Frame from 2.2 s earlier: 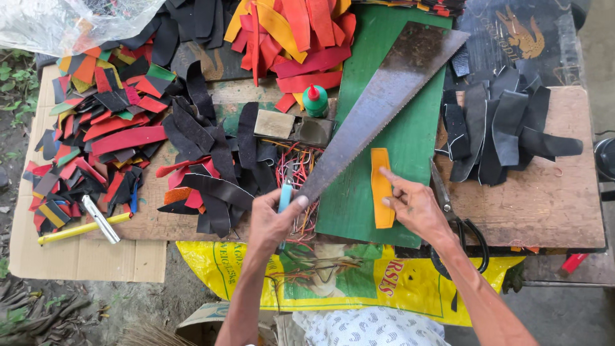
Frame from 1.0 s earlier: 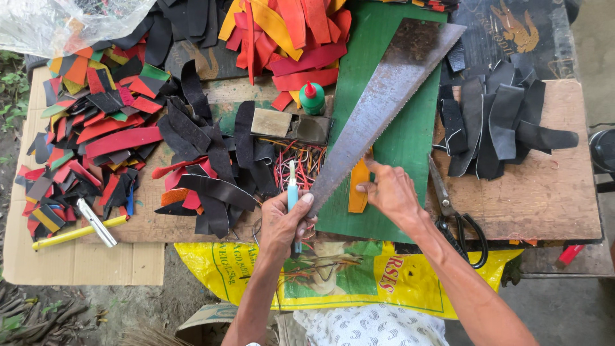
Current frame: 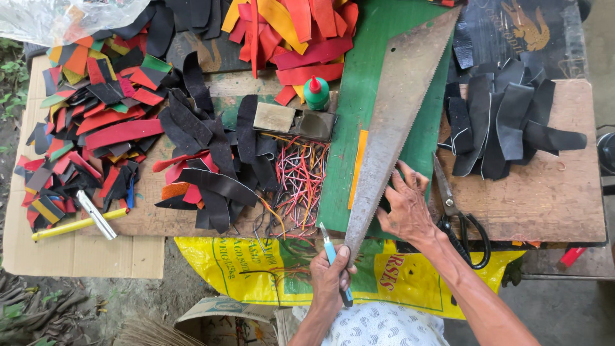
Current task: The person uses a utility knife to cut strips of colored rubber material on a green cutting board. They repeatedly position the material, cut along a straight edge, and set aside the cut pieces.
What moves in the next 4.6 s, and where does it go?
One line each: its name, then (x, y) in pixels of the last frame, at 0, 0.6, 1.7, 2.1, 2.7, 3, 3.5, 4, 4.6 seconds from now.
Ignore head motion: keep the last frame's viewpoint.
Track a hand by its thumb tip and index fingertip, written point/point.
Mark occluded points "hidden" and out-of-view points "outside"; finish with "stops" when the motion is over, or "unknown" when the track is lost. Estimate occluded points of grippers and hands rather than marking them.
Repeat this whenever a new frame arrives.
left hand: (342, 250)/(346, 250) (346, 250)/(349, 251) (348, 240)/(352, 245) stops
right hand: (378, 211)/(375, 183) (377, 187)/(383, 163) (367, 172)/(367, 144) (367, 173)/(366, 143) (359, 197)/(369, 144) stops

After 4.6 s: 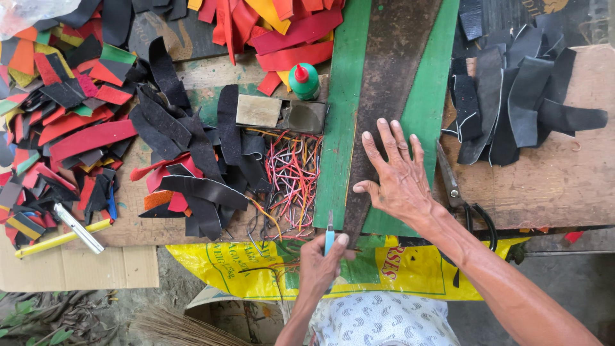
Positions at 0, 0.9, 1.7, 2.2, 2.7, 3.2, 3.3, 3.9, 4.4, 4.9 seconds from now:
light blue utility knife: (330, 241) (325, 218) (339, 200) (346, 198) (347, 197) (348, 195) (348, 199) (344, 229) (345, 206) (346, 196)
left hand: (341, 237)/(346, 241) (336, 211)/(339, 201) (339, 208)/(341, 197) (346, 203)/(349, 194) (347, 201)/(347, 193) (347, 202)/(348, 192) (347, 205)/(349, 195) (343, 239)/(345, 225) (344, 213)/(343, 200) (345, 203)/(345, 193)

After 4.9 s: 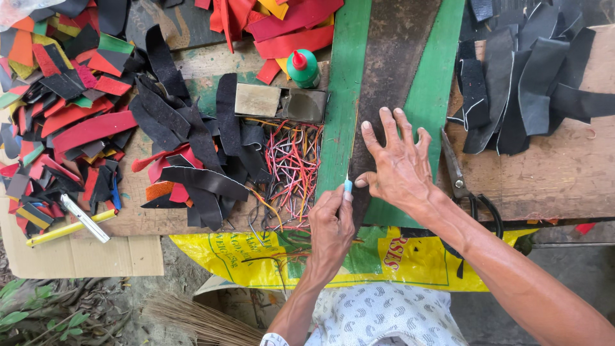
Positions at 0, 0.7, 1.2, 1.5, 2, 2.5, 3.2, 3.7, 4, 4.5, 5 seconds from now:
rusty hand saw blade: (387, 83) (389, 79) (389, 79) (386, 79) (389, 77) (389, 73) (365, 73) (384, 66) stops
light blue utility knife: (348, 187) (342, 223) (347, 191) (347, 184) (349, 185) (330, 224) (265, 222) (310, 221) (344, 202) (338, 190) (299, 216)
yellow rubber strip: hidden hidden hidden hidden hidden hidden (355, 155) (391, 175) (385, 190) (386, 178) outside
left hand: (346, 195)/(347, 185) (342, 234)/(344, 221) (346, 197)/(346, 187) (347, 190)/(347, 181) (347, 193)/(350, 189) (336, 233)/(333, 218) (280, 222)/(271, 204) (322, 219)/(311, 201) (367, 209)/(349, 178) (345, 198)/(330, 177) (307, 227)/(297, 210)
right hand: (360, 185)/(367, 126) (361, 185)/(366, 126) (361, 183)/(367, 124) (361, 182)/(367, 124) (360, 180)/(367, 122) (358, 180)/(365, 121) (356, 148)/(377, 115) (411, 164)/(408, 157) (393, 177)/(397, 166) (392, 167)/(408, 163) outside

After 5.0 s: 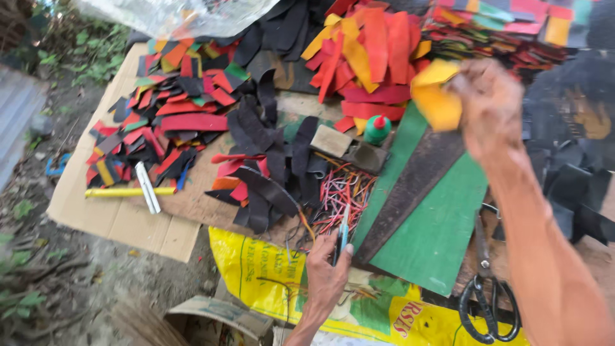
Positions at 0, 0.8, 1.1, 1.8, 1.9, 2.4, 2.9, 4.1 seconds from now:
rusty hand saw blade: (423, 171) (423, 171) (423, 171) (469, 144) (471, 144) (473, 140) (479, 135) (476, 156)
light blue utility knife: (343, 235) (289, 230) (338, 253) (321, 233) (310, 223) (308, 214) (332, 217) (363, 262)
yellow rubber strip: (437, 94) (383, 64) stops
black rubber strip: hidden (335, 176) (463, 192) (453, 213) (440, 215) (433, 215) (427, 203) (416, 183)
left hand: (348, 248)/(342, 230) (298, 229)/(297, 222) (362, 253)/(339, 248) (341, 233)/(335, 231) (330, 225)/(325, 222) (327, 215)/(324, 211) (350, 221)/(348, 218) (379, 264)/(380, 266)
right hand: (453, 80)/(458, 69) (348, 202)/(352, 191) (452, 223)/(460, 218) (443, 248)/(451, 235) (427, 246)/(441, 222) (435, 259)/(442, 255) (408, 243)/(412, 221) (411, 242)/(409, 226)

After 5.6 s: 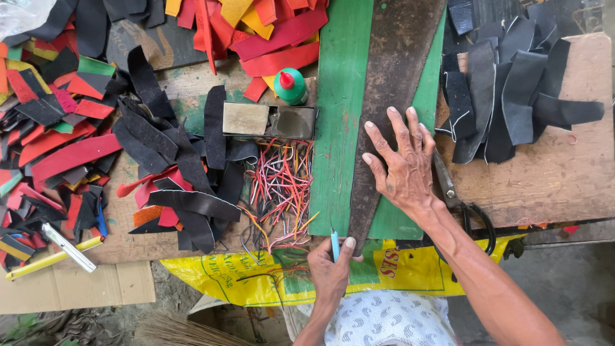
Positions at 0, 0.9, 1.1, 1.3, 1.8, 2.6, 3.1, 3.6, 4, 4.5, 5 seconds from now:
light blue utility knife: (335, 247) (333, 247) (333, 247) (333, 247) (333, 248) (332, 248) (332, 248) (332, 248) (333, 247) (326, 208) (356, 147)
left hand: (351, 240)/(353, 242) (349, 239)/(352, 247) (347, 241)/(350, 248) (348, 240)/(351, 247) (350, 243)/(353, 246) (348, 242)/(351, 248) (348, 241)/(351, 248) (350, 242)/(352, 248) (351, 239)/(353, 247) (327, 214)/(335, 208) (357, 153)/(357, 143)
right hand: (367, 156)/(368, 126) (361, 201)/(368, 127) (360, 200)/(368, 128) (360, 201)/(367, 128) (360, 202)/(368, 129) (360, 198)/(370, 134) (360, 197)/(369, 132) (360, 197)/(367, 132) (360, 196)/(367, 130) (363, 195)/(370, 128) (370, 192)/(371, 127)

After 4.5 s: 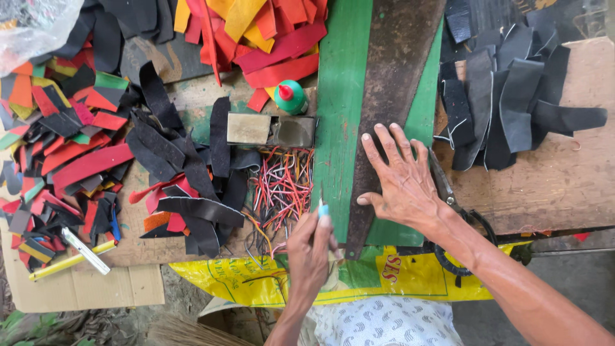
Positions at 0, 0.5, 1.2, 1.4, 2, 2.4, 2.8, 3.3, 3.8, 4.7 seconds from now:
light blue utility knife: (324, 213) (354, 154) (356, 148) (356, 151) (350, 196) (350, 213) (345, 245) (353, 157) (356, 149) (350, 203)
left hand: (325, 220)/(333, 213) (354, 160)/(355, 150) (356, 153)/(356, 147) (355, 155)/(357, 149) (349, 206)/(352, 194) (349, 225)/(350, 210) (344, 257)/(344, 239) (352, 161)/(351, 150) (356, 152)/(357, 148) (348, 211)/(351, 200)

